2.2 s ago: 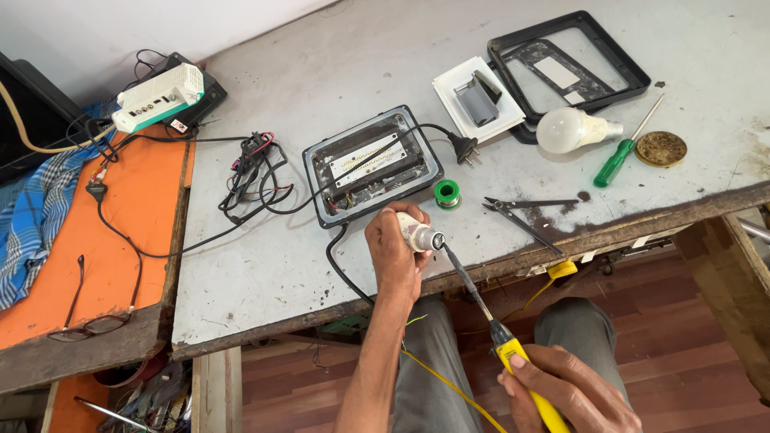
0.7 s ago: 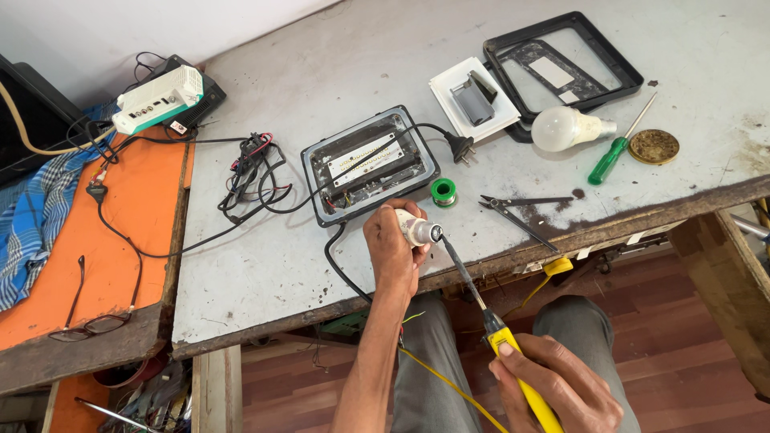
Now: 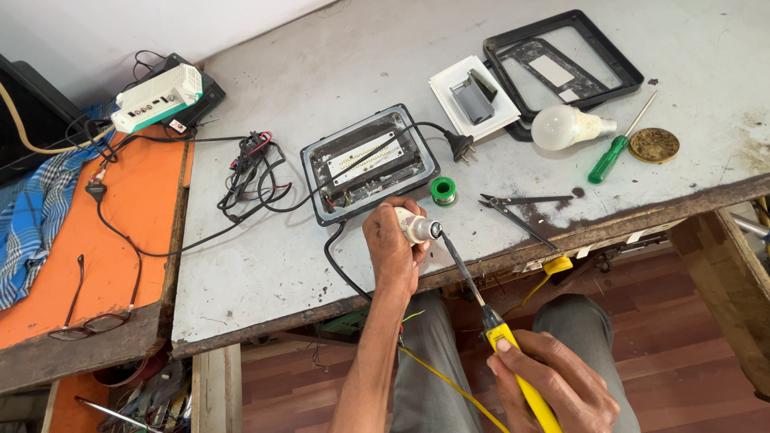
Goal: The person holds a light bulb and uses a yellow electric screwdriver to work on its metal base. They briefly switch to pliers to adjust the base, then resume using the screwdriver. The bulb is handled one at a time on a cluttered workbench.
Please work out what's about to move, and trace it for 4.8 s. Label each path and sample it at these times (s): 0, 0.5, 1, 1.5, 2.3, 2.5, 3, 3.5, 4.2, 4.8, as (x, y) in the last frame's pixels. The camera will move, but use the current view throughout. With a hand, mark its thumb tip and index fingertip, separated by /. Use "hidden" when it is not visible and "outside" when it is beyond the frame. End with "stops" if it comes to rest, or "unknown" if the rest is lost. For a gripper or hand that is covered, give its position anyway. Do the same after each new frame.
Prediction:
yellow soldering iron: (500, 337) (500, 335) (516, 293) (506, 345) (504, 335) (503, 343) (501, 338) (498, 336) (497, 334) (501, 344)
right hand: (492, 354)/(504, 345) (491, 353)/(505, 344) (507, 301)/(512, 296) (507, 361)/(514, 345) (500, 350)/(511, 340) (501, 358)/(512, 346) (496, 354)/(507, 347) (491, 350)/(502, 345) (490, 348)/(499, 341) (504, 357)/(513, 348)

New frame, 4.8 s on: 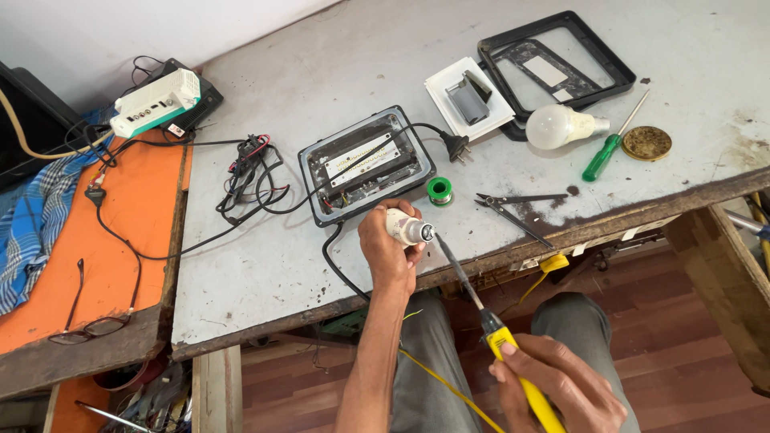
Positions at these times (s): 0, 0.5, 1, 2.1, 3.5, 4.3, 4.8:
white light bulb with metal base: (405, 227) (406, 227) (406, 228) (406, 229) (407, 230) (421, 228) (418, 237)
yellow soldering iron: (499, 342) (496, 337) (505, 331) (522, 320) (520, 336) (530, 320) (535, 317)
left hand: (381, 208)/(409, 213) (381, 208)/(409, 212) (382, 209)/(409, 213) (383, 209)/(410, 215) (383, 209)/(412, 214) (398, 201)/(420, 214) (430, 229)/(421, 220)
right hand: (502, 355)/(511, 345) (497, 354)/(505, 345) (510, 345)/(516, 336) (544, 330)/(538, 321) (538, 343)/(537, 341) (549, 327)/(545, 320) (555, 325)/(549, 317)

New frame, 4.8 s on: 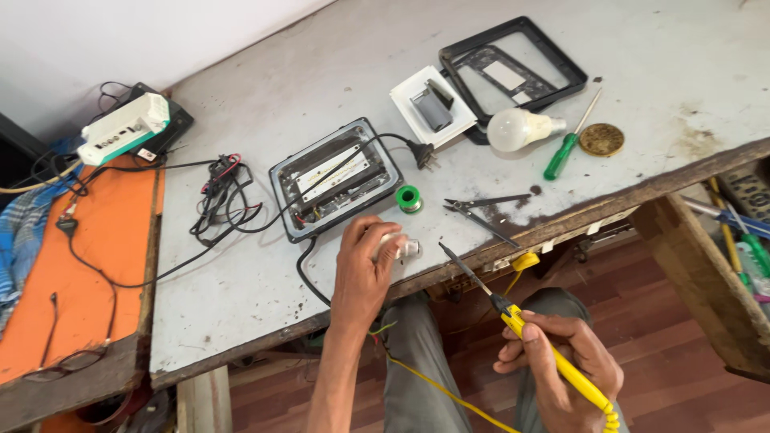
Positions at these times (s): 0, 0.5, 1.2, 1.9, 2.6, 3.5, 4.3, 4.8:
white light bulb with metal base: (395, 248) (401, 259) (403, 262) (401, 267) (398, 265) (398, 262) (400, 234) (399, 232)
yellow soldering iron: (514, 319) (507, 321) (512, 326) (508, 335) (499, 334) (503, 333) (508, 294) (507, 295)
left hand: (406, 239)/(397, 230) (416, 267)/(399, 244) (417, 270)/(405, 245) (413, 274)/(407, 250) (413, 272)/(407, 252) (412, 270)/(408, 249) (415, 242)/(411, 221) (413, 242)/(409, 221)
right hand: (533, 326)/(527, 318) (529, 321)/(517, 322) (534, 328)/(522, 326) (532, 333)/(519, 332) (521, 333)/(506, 333) (527, 330)/(509, 327) (534, 289)/(515, 287) (530, 289)/(515, 289)

